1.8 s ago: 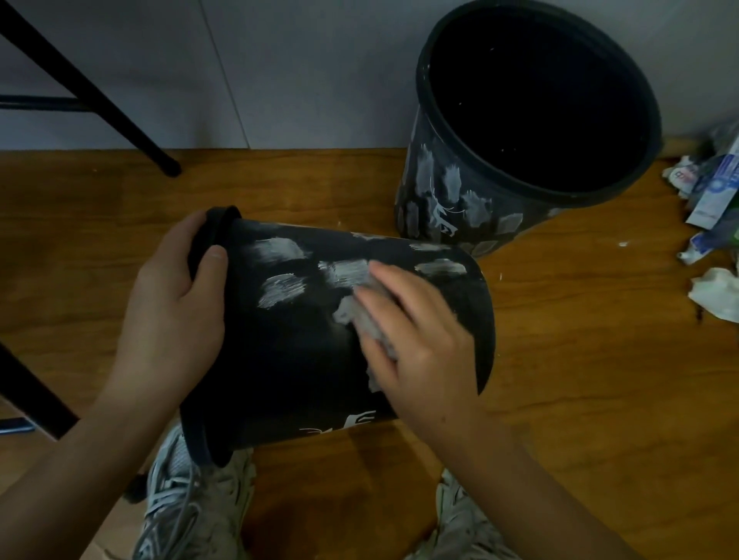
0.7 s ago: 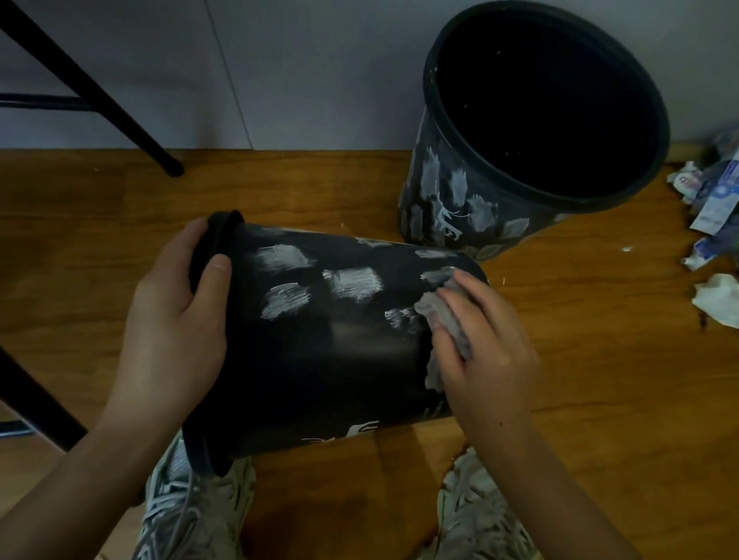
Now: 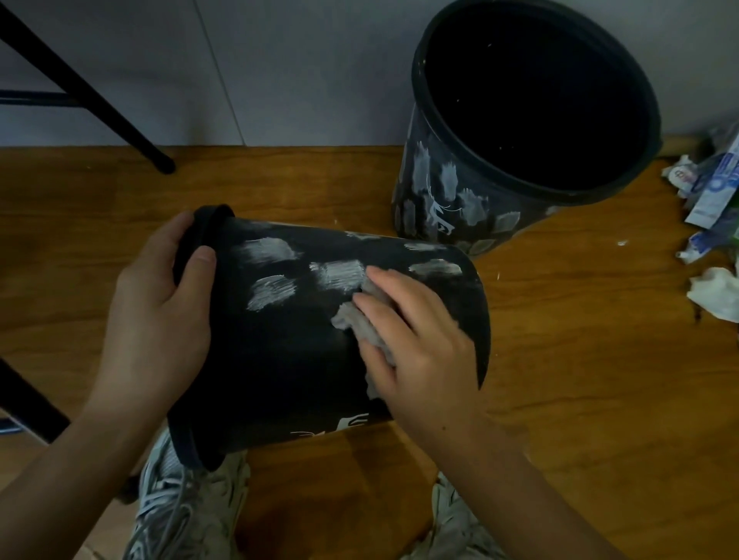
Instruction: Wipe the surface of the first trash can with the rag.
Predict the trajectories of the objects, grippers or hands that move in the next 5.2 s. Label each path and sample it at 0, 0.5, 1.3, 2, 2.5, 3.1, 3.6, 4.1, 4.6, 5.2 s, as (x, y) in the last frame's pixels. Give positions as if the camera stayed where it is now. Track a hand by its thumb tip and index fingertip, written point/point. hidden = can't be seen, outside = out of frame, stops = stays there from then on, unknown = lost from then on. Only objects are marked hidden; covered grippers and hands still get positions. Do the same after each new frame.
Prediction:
gray rag: (366, 328) (364, 330) (388, 317) (435, 326) (457, 326) (377, 314) (461, 311) (468, 323) (474, 325) (455, 326)
right hand: (370, 316)/(368, 288) (367, 315)/(367, 293) (388, 304)/(388, 280) (432, 310)/(432, 291) (458, 312)/(461, 291) (379, 299)/(380, 274) (455, 292)/(462, 270) (484, 289)/(493, 255) (465, 302)/(486, 293) (465, 306)/(498, 245)

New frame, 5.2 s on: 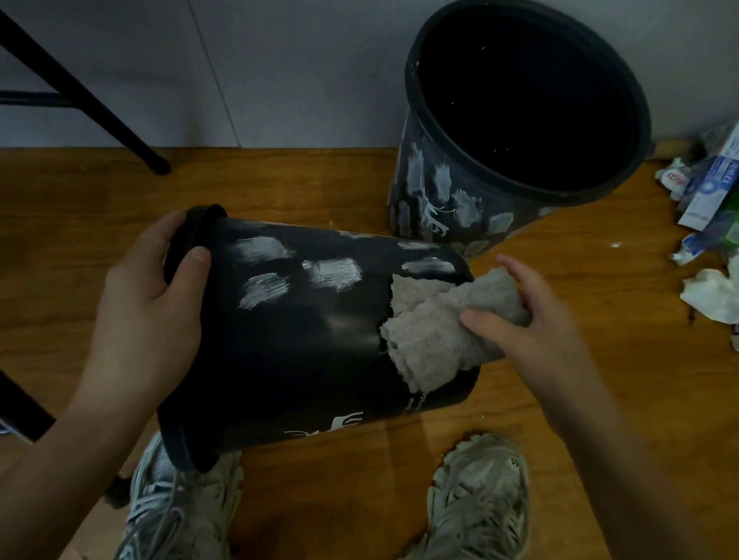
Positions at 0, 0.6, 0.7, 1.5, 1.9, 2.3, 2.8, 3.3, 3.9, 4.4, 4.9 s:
black trash can with white smears: (323, 331) (323, 333) (323, 333) (324, 332) (325, 336) (325, 353) (319, 344) (322, 343) (316, 340) stops
gray rag: (448, 327) (431, 309) (435, 310) (413, 300) (433, 296) (394, 332) (449, 303) (466, 303) (404, 310) (401, 307) (409, 310)
left hand: (196, 241)/(187, 198) (196, 241)/(184, 198) (198, 244)/(186, 201) (198, 242)/(191, 199) (197, 251)/(188, 204) (197, 245)/(199, 209) (189, 237)/(202, 206) (189, 243)/(199, 206) (185, 250)/(191, 208) (184, 254)/(188, 211) (185, 255)/(188, 214)
right hand: (458, 307)/(491, 245) (447, 302)/(459, 268) (450, 294)/(469, 252) (392, 309)/(408, 283) (415, 297)/(433, 278) (364, 344)/(392, 319) (427, 297)/(445, 274) (446, 298)/(462, 283) (387, 313)/(402, 288) (384, 313)/(399, 288) (396, 312)/(407, 293)

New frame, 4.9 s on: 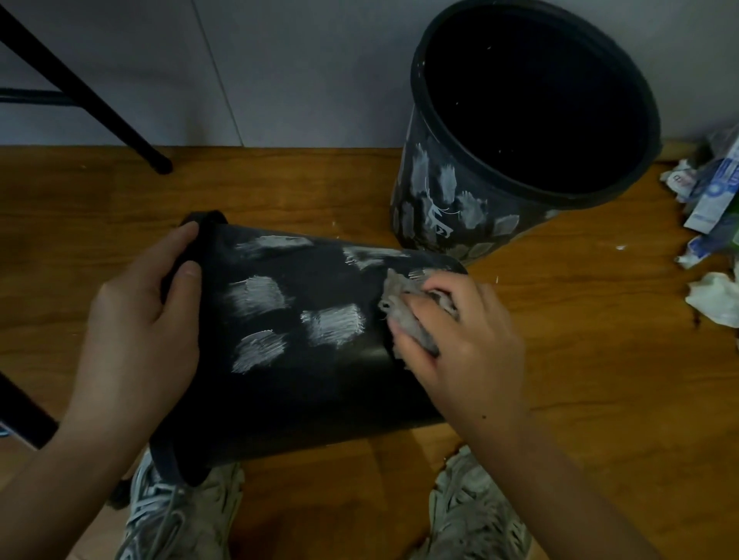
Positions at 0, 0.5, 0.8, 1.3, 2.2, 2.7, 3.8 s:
gray rag: (413, 313) (393, 306) (486, 312) (317, 316) (351, 324) (331, 294) (329, 299)
left hand: (187, 256)/(190, 214) (186, 246)/(192, 204) (188, 252)/(194, 209) (189, 253)/(192, 208) (192, 246)/(195, 200) (193, 253)/(196, 209) (191, 235)/(194, 193)
right hand: (400, 315)/(411, 296) (378, 311)/(395, 285) (473, 302)/(482, 298) (312, 330)/(319, 291) (345, 324)/(355, 298) (331, 296)/(338, 277) (327, 302)/(337, 277)

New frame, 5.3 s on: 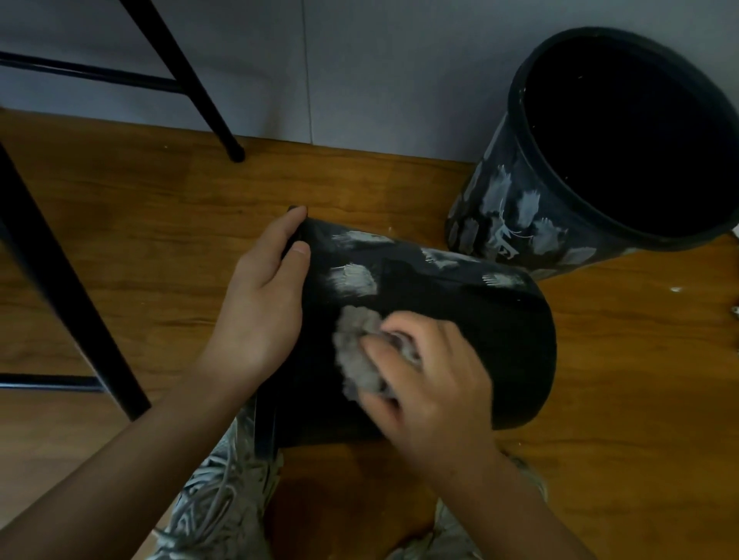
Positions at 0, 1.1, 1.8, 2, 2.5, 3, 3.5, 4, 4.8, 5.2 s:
gray rag: (367, 352) (423, 336) (308, 390) (327, 314) (379, 301) (375, 305) (398, 306) (397, 305) (471, 312) (331, 326)
left hand: (297, 233)/(304, 196) (297, 248)/(302, 207) (300, 240)/(312, 203) (294, 247)/(307, 205) (294, 257)/(303, 213) (291, 262)/(302, 219) (291, 262)/(300, 217) (289, 264)/(301, 222) (302, 279)/(294, 226) (281, 279)/(279, 224)
right hand: (359, 361)/(371, 331) (417, 337)/(427, 316) (304, 385)/(303, 369) (325, 314)/(321, 292) (374, 295)/(381, 279) (370, 303)/(375, 285) (391, 313)/(402, 293) (387, 305)/(397, 290) (459, 303)/(470, 291) (329, 335)/(336, 312)

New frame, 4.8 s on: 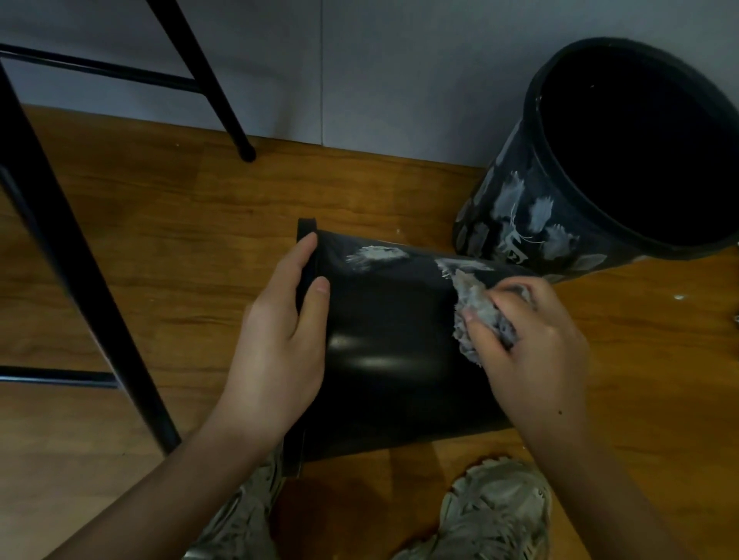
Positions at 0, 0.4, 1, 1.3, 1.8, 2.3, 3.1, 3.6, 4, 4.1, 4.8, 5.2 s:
black trash can with white smears: (423, 348) (413, 346) (410, 343) (404, 342) (394, 338) stops
gray rag: (484, 315) (348, 327) (506, 349) (504, 357) (469, 346) (492, 336) (523, 329) (506, 334) (508, 333) (508, 331) (534, 346) (534, 327)
left hand: (321, 280)/(313, 227) (301, 280)/(299, 225) (313, 246)/(303, 192) (323, 212)/(323, 191) (304, 225)/(310, 190) (306, 233)/(316, 196) (304, 238)/(306, 199) (302, 244)/(305, 202) (301, 242)/(304, 203) (300, 243)/(301, 204) (299, 247)/(305, 207) (298, 250)/(304, 210)
right hand: (473, 307)/(482, 295) (347, 335)/(353, 313) (497, 343)/(505, 328) (496, 353)/(506, 336) (464, 345)/(469, 324) (488, 335)/(496, 316) (517, 320)/(528, 311) (500, 328)/(511, 318) (501, 327)/(514, 320) (503, 325)/(514, 319) (528, 339)/(535, 336) (528, 321)/(536, 317)

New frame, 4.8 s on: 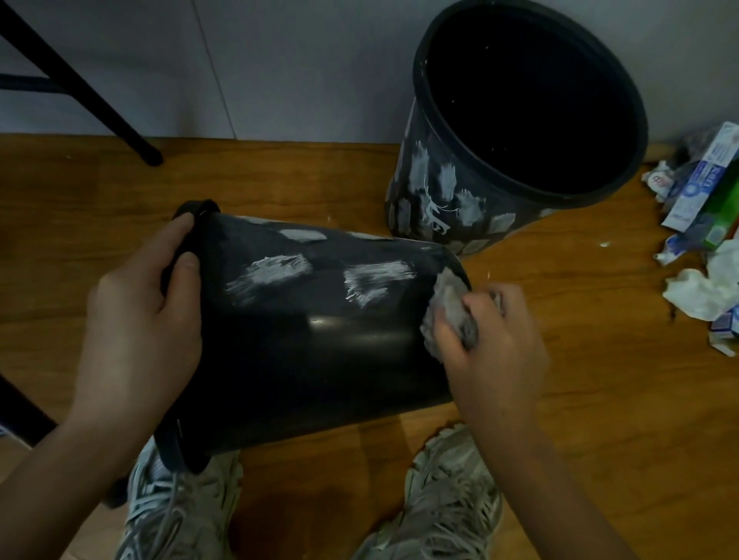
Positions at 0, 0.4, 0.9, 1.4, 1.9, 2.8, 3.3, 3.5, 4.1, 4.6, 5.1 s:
gray rag: (453, 313) (452, 294) (457, 278) (439, 281) (420, 291) (395, 303) (412, 285) (359, 300) (367, 308) (361, 306) (326, 315)
left hand: (185, 249)/(187, 204) (182, 252)/(186, 208) (187, 256)/(189, 211) (190, 257)/(192, 214) (194, 265)/(195, 220) (193, 265)/(192, 216) (197, 267)/(195, 218) (193, 270)/(194, 219) (199, 269)/(197, 219) (199, 266)/(197, 216) (200, 271)/(200, 222)
right hand: (444, 307)/(455, 303) (443, 289)/(454, 284) (446, 268)/(456, 263) (428, 270)/(435, 266) (411, 285)/(416, 274) (385, 300)/(392, 285) (401, 274)/(409, 270) (356, 294)/(362, 283) (359, 299)/(368, 292) (354, 302)/(367, 294) (314, 317)/(331, 304)

